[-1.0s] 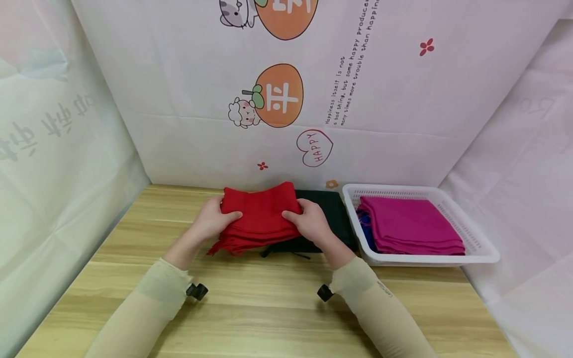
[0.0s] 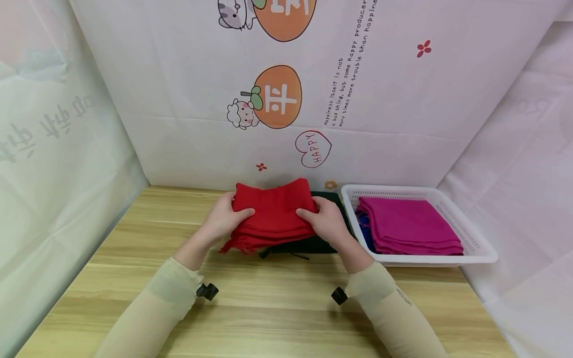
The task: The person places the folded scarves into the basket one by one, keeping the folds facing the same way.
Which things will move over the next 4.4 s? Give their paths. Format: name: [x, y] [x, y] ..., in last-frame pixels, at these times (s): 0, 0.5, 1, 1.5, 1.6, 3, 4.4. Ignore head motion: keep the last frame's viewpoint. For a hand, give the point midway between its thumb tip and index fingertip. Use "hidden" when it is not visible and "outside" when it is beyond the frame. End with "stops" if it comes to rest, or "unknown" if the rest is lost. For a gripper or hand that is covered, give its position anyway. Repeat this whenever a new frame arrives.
folded red scarf: [273, 214] [282, 214] [289, 214] [298, 213] [300, 213] [323, 215] [349, 216]
left hand: [254, 204] [261, 201] [268, 200] [276, 199] [278, 199] [300, 200] [325, 202]
right hand: [306, 205] [315, 205] [323, 205] [332, 205] [334, 205] [357, 207] [384, 207]

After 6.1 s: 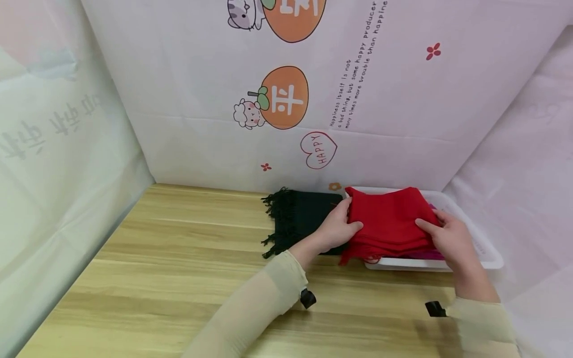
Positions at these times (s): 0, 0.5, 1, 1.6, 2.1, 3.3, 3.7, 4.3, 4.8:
folded red scarf: [389, 223] [396, 223] [404, 224] [408, 224] stops
left hand: [364, 209] [371, 211] [378, 211] [381, 211] [385, 210] [387, 210] [387, 212] [388, 214] [390, 216]
right hand: [426, 213] [434, 214] [443, 213] [447, 214] [451, 215] stops

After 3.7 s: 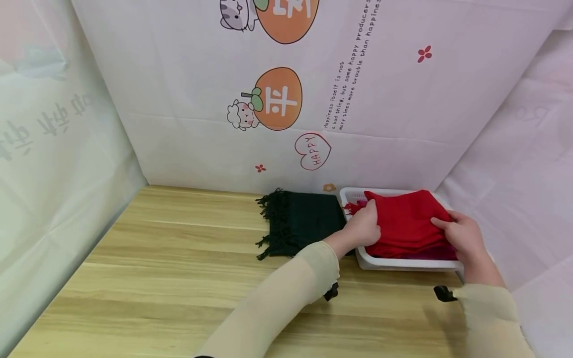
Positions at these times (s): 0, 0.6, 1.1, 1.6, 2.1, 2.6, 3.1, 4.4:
left hand: [381, 212] [382, 215] [383, 217] [385, 231] [384, 236] [383, 238] [385, 240] [371, 221]
right hand: [443, 212] [444, 214] [445, 215] [443, 217] [443, 221] [441, 224] [441, 224] [422, 210]

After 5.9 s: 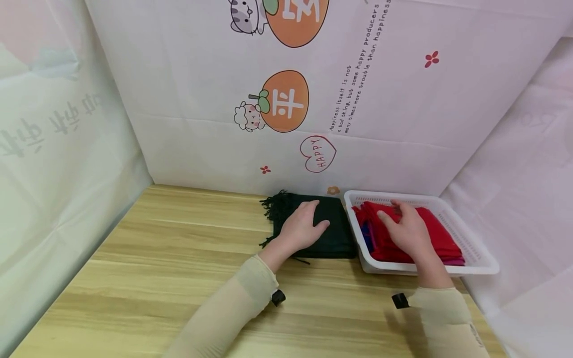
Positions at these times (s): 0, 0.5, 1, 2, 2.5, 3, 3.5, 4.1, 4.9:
left hand: [329, 210] [313, 208] [303, 206] [290, 203] [286, 207] [286, 211] [286, 213] [288, 218] [287, 220]
right hand: [391, 207] [375, 205] [361, 204] [334, 210] [325, 217] [328, 220] [330, 222] [332, 224] [331, 229]

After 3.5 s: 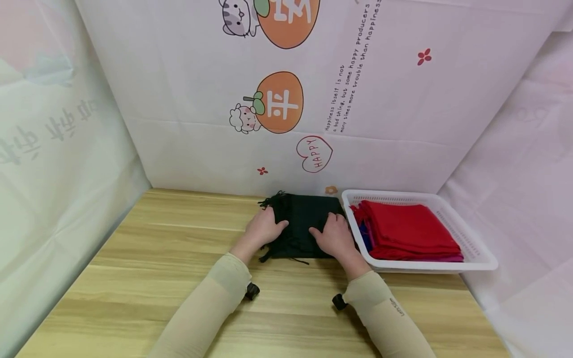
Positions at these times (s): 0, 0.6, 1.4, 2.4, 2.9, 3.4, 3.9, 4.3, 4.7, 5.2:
folded dark green scarf: [305, 226] [305, 226] [304, 226] [298, 230] [297, 230] [296, 230] [293, 233] stops
left hand: [284, 214] [286, 219] [285, 221] [276, 228] [275, 222] [273, 221] [270, 227] [270, 226] [272, 220] [269, 224]
right hand: [328, 221] [330, 223] [329, 229] [325, 228] [332, 227] [335, 229] [329, 234] [328, 233] [329, 228] [330, 225]

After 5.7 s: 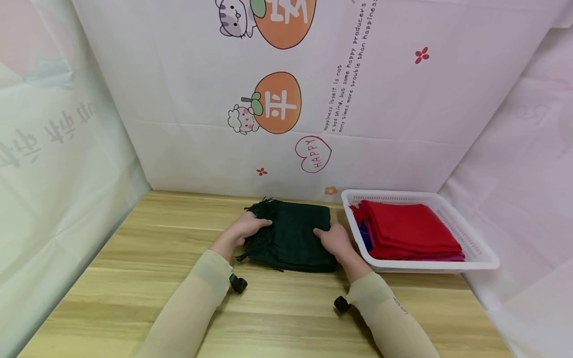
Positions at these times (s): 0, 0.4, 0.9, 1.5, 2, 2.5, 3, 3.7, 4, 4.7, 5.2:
folded dark green scarf: [290, 236] [290, 236] [289, 235] [289, 234] [289, 234] [288, 233] [287, 233] [287, 230] [289, 228] [298, 221] [308, 218]
right hand: [330, 224] [330, 223] [330, 221] [330, 219] [326, 220] [325, 219] [323, 218] [324, 214] [326, 212] [334, 204] [344, 203]

